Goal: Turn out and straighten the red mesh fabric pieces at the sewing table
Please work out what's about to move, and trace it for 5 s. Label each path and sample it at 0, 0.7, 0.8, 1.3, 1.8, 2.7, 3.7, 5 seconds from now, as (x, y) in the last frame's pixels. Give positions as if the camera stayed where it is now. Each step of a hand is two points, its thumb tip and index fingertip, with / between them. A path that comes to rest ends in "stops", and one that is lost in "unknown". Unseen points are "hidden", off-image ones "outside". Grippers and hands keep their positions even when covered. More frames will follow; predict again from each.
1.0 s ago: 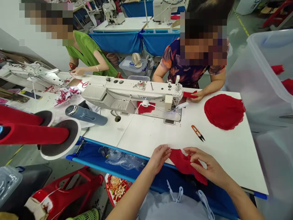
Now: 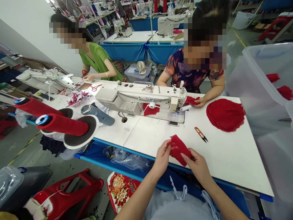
red mesh fabric piece: (179, 150) (168, 157) (169, 156) (170, 158) (167, 158) (164, 159) (161, 163) (159, 151)
left hand: (173, 144)/(176, 142) (167, 144)/(172, 150) (165, 143)/(171, 148) (168, 152)/(169, 155) (161, 148)/(161, 153) (156, 148)/(161, 147) (152, 145)/(152, 145) (150, 140)/(155, 141)
right hand: (181, 154)/(181, 156) (174, 151)/(176, 153) (176, 150)/(176, 152) (174, 154)/(175, 158) (174, 157)/(178, 162) (173, 159)/(171, 158) (166, 164)/(170, 168) (173, 156)/(171, 153)

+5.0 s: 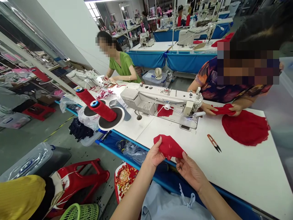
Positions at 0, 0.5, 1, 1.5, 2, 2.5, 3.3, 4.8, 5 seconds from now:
red mesh fabric piece: (169, 147) (168, 146) (168, 145) (168, 146) (166, 145) (171, 150) (167, 155) (180, 157) (188, 160)
left hand: (161, 137)/(167, 139) (164, 139)/(165, 138) (161, 139)/(164, 137) (161, 138)/(165, 139) (162, 138)/(163, 138) (161, 139)/(165, 140) (162, 138)/(164, 137) (171, 143)/(173, 143) (176, 146)/(180, 147)
right hand: (183, 153)/(180, 152) (183, 149)/(180, 148) (187, 148)/(183, 148) (180, 151)/(184, 152) (180, 151)/(179, 151) (182, 152)/(181, 151) (170, 167)/(177, 179) (198, 158)/(192, 158) (210, 160)/(209, 158)

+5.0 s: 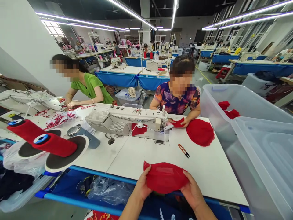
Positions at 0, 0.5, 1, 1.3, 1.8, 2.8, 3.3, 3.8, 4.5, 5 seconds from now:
red mesh fabric piece: (166, 177) (188, 177) (190, 172) (187, 170) (176, 168) stops
red mesh fabric piece: (200, 132) (200, 132) (200, 132) (200, 132) (200, 132) (200, 129) (207, 125) (207, 133) (199, 148) (191, 171)
left hand: (153, 166)/(158, 166) (166, 169)/(168, 168) (169, 169)/(168, 164) (167, 160)/(166, 154) (155, 163)/(156, 154) (155, 164)/(156, 159) (155, 163)/(155, 159) (166, 169)/(169, 167) (167, 161)/(174, 166) (169, 163)/(176, 165)
right hand: (182, 170)/(182, 169) (208, 174)/(205, 171) (208, 172)/(203, 169) (200, 181)/(195, 174) (194, 176)/(193, 174) (198, 131)/(199, 133) (222, 123)/(221, 126) (222, 132)/(222, 134) (212, 146)/(211, 148) (209, 165)/(209, 172)

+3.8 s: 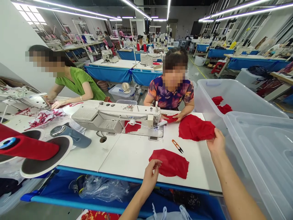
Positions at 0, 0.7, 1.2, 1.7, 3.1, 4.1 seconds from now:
red mesh fabric piece: (200, 129) (190, 144) (182, 167) (162, 173) (158, 175) (150, 184)
left hand: (159, 166)/(162, 164) (160, 158)/(167, 162) (161, 160)/(168, 161) (158, 164)/(163, 165) (147, 160)/(154, 164) (147, 156)/(149, 162)
right hand: (214, 128)/(214, 130) (204, 142)/(202, 144) (199, 161)/(200, 168) (175, 166)/(168, 164) (169, 165)/(172, 174) (156, 195)/(168, 202)

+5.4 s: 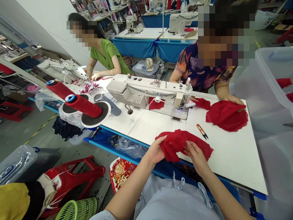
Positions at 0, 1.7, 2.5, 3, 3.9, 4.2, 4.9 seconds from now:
red mesh fabric piece: (174, 145) (164, 148) (169, 145) (182, 162) (190, 144) (189, 145) (188, 145)
right hand: (187, 142)/(185, 143) (169, 162)/(181, 169) (183, 149)/(185, 157) (191, 161)/(187, 155) (205, 150)/(208, 145) (208, 154)/(209, 150) (209, 157)/(211, 155)

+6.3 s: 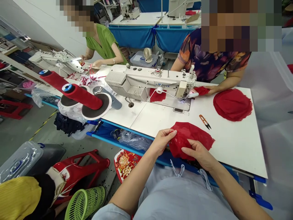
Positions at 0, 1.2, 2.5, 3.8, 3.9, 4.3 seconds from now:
red mesh fabric piece: (182, 143) (179, 143) (167, 134) (164, 134) (165, 135) (166, 123)
left hand: (177, 131)/(177, 137) (168, 133)/(173, 135) (163, 126)/(166, 127) (163, 127)/(163, 127) (163, 127)/(162, 127) (166, 122)/(163, 121)
right hand: (180, 147)/(176, 145) (185, 129)/(177, 134) (191, 131)/(177, 136) (171, 139)/(177, 148) (171, 140)/(178, 148) (179, 136)/(183, 143)

